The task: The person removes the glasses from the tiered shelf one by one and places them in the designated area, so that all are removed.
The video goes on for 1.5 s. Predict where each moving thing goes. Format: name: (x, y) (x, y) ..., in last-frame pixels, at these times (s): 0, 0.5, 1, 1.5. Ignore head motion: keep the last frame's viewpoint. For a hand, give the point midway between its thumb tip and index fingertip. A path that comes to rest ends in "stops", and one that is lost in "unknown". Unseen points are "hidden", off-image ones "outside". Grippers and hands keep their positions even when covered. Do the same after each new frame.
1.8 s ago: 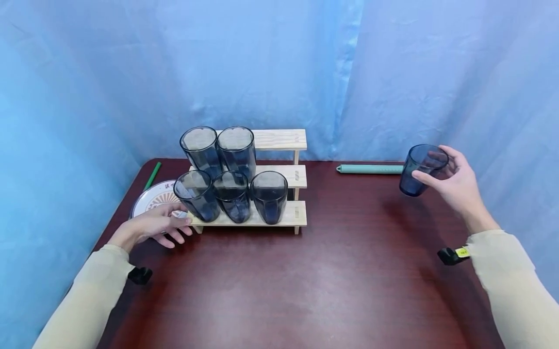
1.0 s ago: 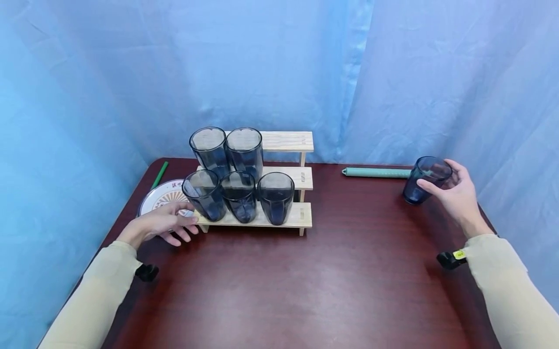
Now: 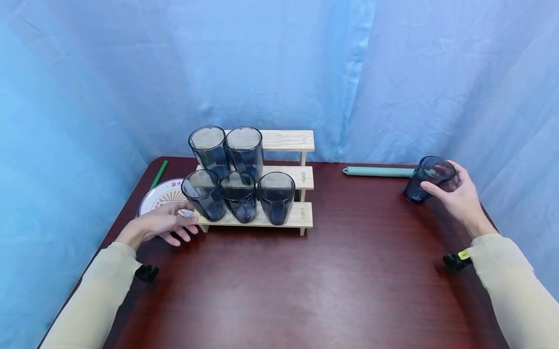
right hand: (438, 173) (446, 167) (427, 143) (334, 128)

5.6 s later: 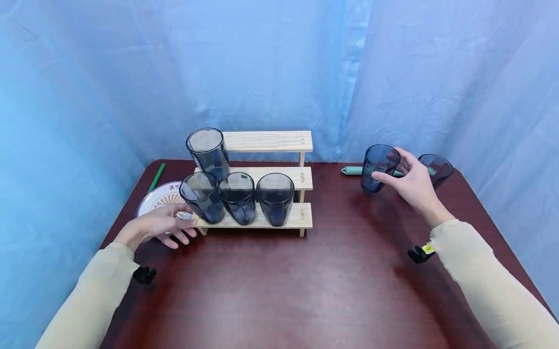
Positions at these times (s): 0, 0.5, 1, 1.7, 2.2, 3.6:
right hand: (388, 159) (392, 163) (393, 166) (392, 166) (393, 163) (269, 113)

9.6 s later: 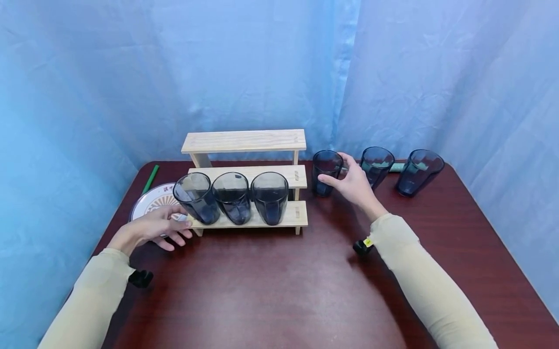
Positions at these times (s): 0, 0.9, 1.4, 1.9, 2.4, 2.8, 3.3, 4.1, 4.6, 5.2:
smoky gray drinking glass: (270, 199) (270, 199) (270, 199) (270, 199) (270, 199) (270, 197) (270, 197) (270, 198) (271, 199) (337, 192)
right hand: (333, 164) (332, 163) (333, 162) (320, 162) (283, 186) (275, 188) (272, 191) (271, 192) (273, 193) (339, 185)

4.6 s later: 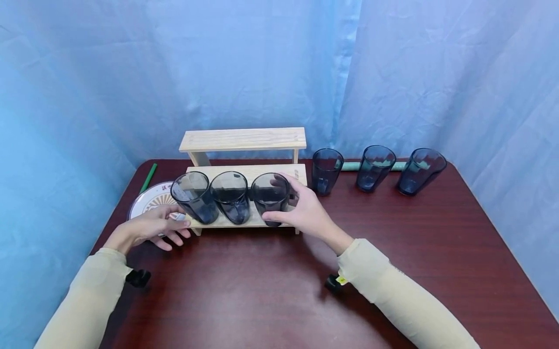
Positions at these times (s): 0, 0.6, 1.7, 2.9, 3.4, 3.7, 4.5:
smoky gray drinking glass: (271, 199) (338, 192) (433, 197) (437, 201) (436, 201) (432, 202) (432, 200)
right hand: (273, 193) (339, 184) (439, 189) (444, 195) (444, 195) (441, 194) (448, 178)

